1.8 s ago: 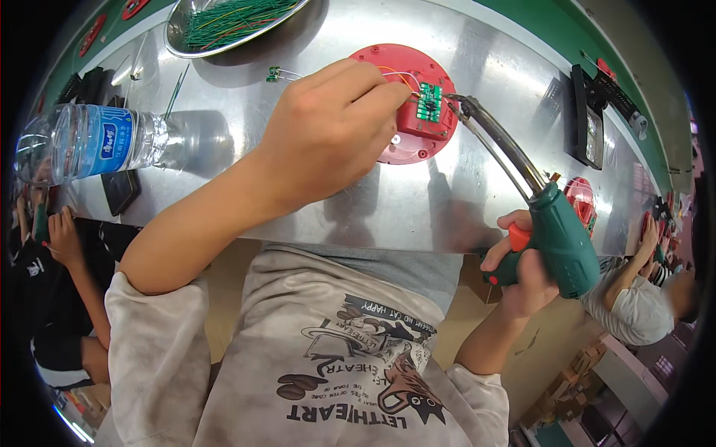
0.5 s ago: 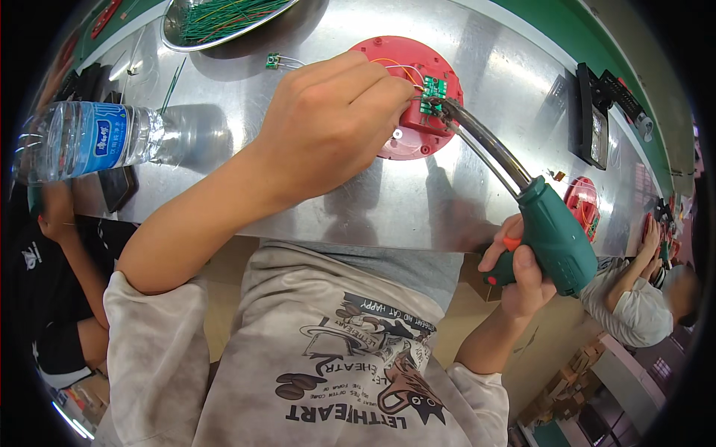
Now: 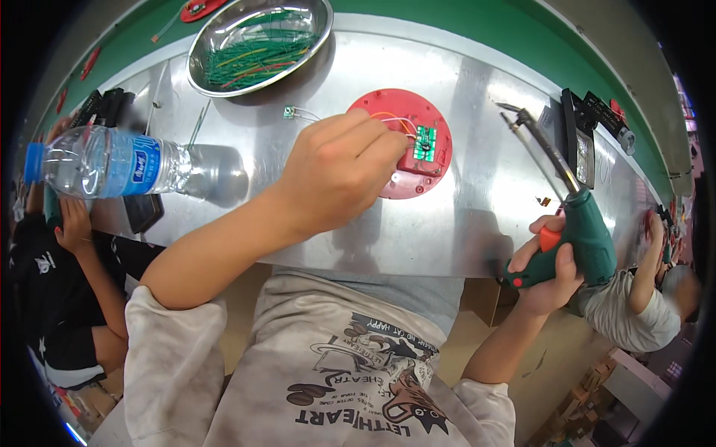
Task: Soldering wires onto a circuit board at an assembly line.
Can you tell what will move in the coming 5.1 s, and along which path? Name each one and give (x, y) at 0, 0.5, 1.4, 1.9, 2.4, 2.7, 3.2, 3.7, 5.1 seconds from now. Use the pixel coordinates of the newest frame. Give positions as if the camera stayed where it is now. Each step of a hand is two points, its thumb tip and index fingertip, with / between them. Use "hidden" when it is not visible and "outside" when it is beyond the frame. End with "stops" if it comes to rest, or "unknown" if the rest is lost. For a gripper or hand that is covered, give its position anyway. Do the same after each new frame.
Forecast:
green soldering gun: (584, 229) (578, 206) (576, 238) (584, 243) (589, 237) (592, 235) (588, 237) (533, 248) (548, 231)
red disc with circuit board: (397, 143) (410, 140) (591, 62) stops
red disc with circuit board: hidden outside outside (512, 48) (399, 142) stops
thin green wire: hidden hidden hidden hidden hidden hidden (307, 8) (404, 132) (402, 141)
left hand: (391, 152)/(397, 144) (388, 160)/(402, 137) outside (495, 7)/(474, 14) (354, 35)/(348, 6) (288, 48)/(287, 48) (313, 16)/(317, 10) (388, 138)/(388, 129) (389, 141)/(384, 138)
right hand: (572, 244)/(557, 212) (571, 218)/(551, 200) (565, 243)/(559, 223) (573, 241)/(564, 220) (580, 241)/(566, 218) (582, 240)/(567, 216) (578, 246)/(565, 212) (508, 277)/(509, 226) (532, 261)/(512, 231)

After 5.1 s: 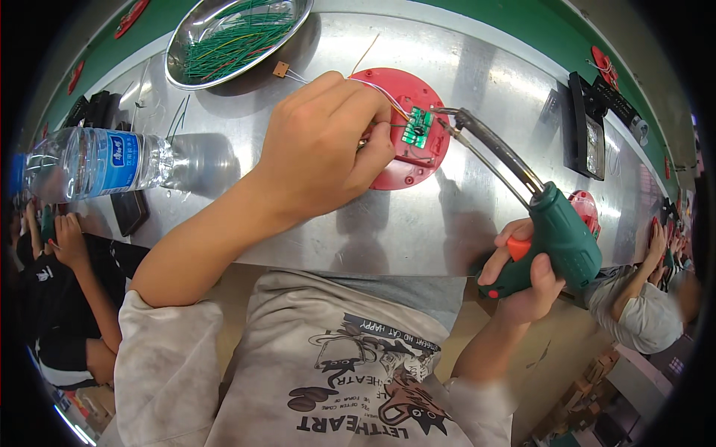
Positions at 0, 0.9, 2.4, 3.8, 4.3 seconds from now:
green soldering gun: (559, 227) (565, 222) (533, 250) (604, 262) (588, 278)
red disc with circuit board: (392, 129) (390, 132) (392, 135) (455, 152) outside
red disc with circuit board: outside outside outside outside (577, 42)
thin green wire: (396, 126) (356, 130) (382, 134) hidden hidden
left hand: (381, 127)/(376, 124) (378, 138)/(359, 128) (380, 138)/(367, 131) (397, 167)/(442, 107) (541, 29)/(539, 12)
right hand: (542, 261)/(520, 226) (548, 252)/(524, 222) (503, 280)/(496, 245) (589, 264)/(583, 230) (576, 273)/(577, 246)

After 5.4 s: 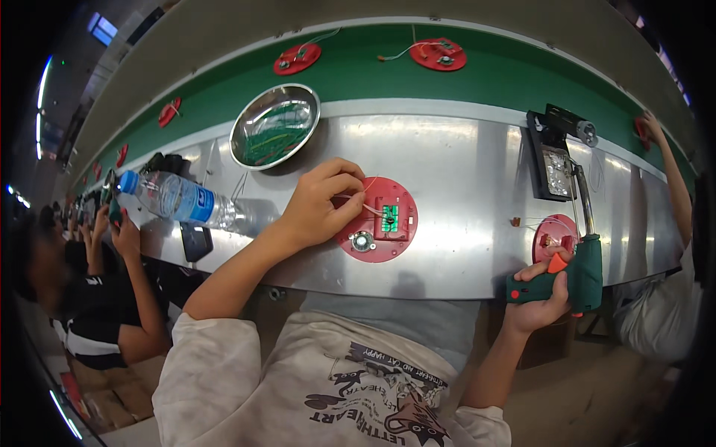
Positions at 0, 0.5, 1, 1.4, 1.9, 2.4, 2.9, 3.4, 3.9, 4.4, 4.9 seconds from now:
green soldering gun: (586, 270) (504, 272) (504, 283) (498, 289) (490, 284) (509, 275) (530, 251) (537, 239) (539, 240) (529, 242) (488, 278)
red disc with circuit board: (376, 219) (366, 208) stops
left hand: (360, 195)/(359, 190) (355, 198)/(356, 189) (356, 194)/(360, 187) (369, 202)/(371, 198) (363, 210)/(367, 207) (362, 210)/(366, 204) (365, 209)/(366, 206) (363, 205)/(360, 202) (306, 128)/(306, 124) (296, 112)/(298, 105) (363, 210)/(363, 204)
right hand: (565, 275)/(558, 250) (472, 292)/(482, 252) (471, 302)/(480, 265) (467, 312)/(474, 279) (462, 308)/(466, 277) (484, 298)/(483, 269) (511, 271)/(506, 241) (525, 252)/(511, 235) (528, 251)/(509, 240) (510, 259)/(506, 232) (459, 301)/(466, 267)

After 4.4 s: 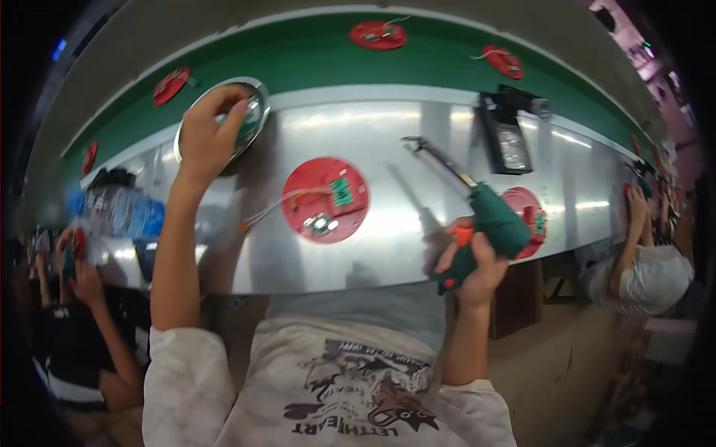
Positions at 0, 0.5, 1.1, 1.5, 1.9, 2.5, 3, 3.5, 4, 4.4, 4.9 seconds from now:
green soldering gun: (496, 218) (460, 257) (457, 250) (464, 250) (461, 252) (462, 245) (522, 216) (519, 217) (566, 250) (565, 268) (559, 280)
red disc with circuit board: (326, 200) (326, 200) (326, 200) (326, 200) (326, 200) (326, 200) (326, 200) (326, 200) (354, 187) (480, 56) (480, 56)
red disc with circuit board: (378, 35) (378, 35) (378, 35) (378, 35) (378, 35) (378, 35) (378, 35) (378, 35) (378, 35) (378, 35) (506, 62)
left hand: (246, 105)/(247, 97) (323, 202)/(323, 195) (324, 204)/(322, 199) unknown
right hand: (479, 236)/(471, 210) (434, 283)/(436, 248) (434, 277)/(434, 246) (439, 276)/(439, 242) (438, 279)/(436, 245) (441, 273)/(439, 239) (509, 232)/(489, 213) (508, 232)/(489, 215) (554, 261)/(535, 234) (554, 275)/(541, 250) (549, 283)/(535, 261)

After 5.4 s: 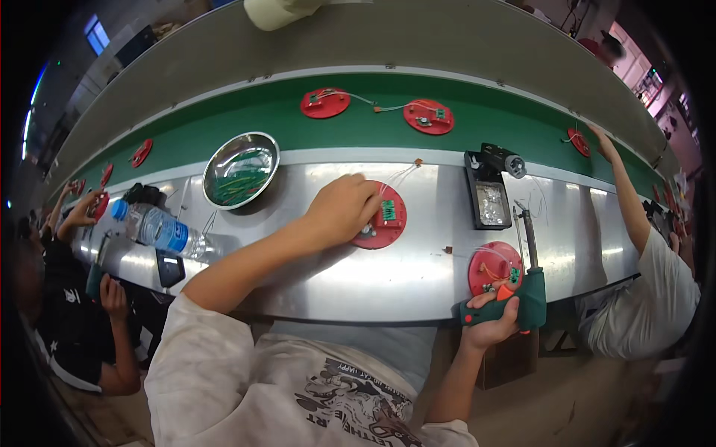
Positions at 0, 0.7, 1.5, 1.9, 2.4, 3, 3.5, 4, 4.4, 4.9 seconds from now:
green soldering gun: (533, 297) (537, 296) (541, 297) (542, 294) (544, 294) (543, 293) (512, 307) (452, 293) (452, 290) (464, 289)
red disc with circuit board: (374, 215) (349, 234) stops
red disc with circuit board: (324, 103) (346, 99) (437, 186) stops
left hand: (380, 197)/(372, 197) (331, 104)/(323, 92) (416, 177)/(401, 158) (259, 148)/(264, 137) (255, 166)/(255, 163) (264, 171)/(262, 170) (325, 241)/(328, 234) (340, 247)/(339, 241) stops
right hand: (519, 301)/(507, 283) (523, 298)/(512, 281) (527, 299)/(514, 281) (528, 301)/(516, 282) (530, 301)/(516, 283) (532, 299)/(518, 280) (484, 320)/(490, 285) (428, 312)/(434, 283) (427, 311)/(433, 285) (438, 308)/(443, 280)

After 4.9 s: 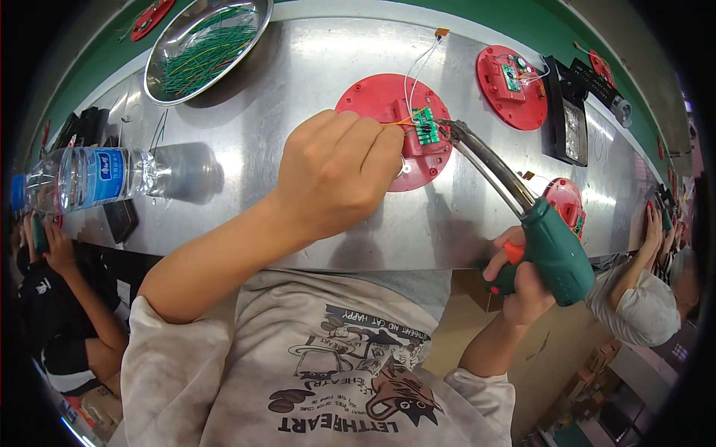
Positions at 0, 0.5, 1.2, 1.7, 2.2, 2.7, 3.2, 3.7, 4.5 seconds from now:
green soldering gun: (554, 246) (542, 240) (565, 238) (559, 240) (552, 240) (544, 241) (546, 232) (566, 233) (568, 239)
left hand: (386, 149)/(387, 135) (385, 147)/(385, 137) (384, 145)/(391, 135) (384, 149)/(386, 138) (387, 160)/(406, 127) (391, 150)/(396, 139) (389, 144)/(398, 133) (390, 148)/(396, 133) (390, 140)/(392, 134)
right hand: (523, 266)/(521, 220) (513, 263)/(513, 216) (540, 260)/(532, 225) (533, 260)/(535, 210) (527, 261)/(520, 223) (516, 262)/(518, 216) (519, 255)/(516, 215) (547, 253)/(539, 210) (551, 255)/(537, 219)

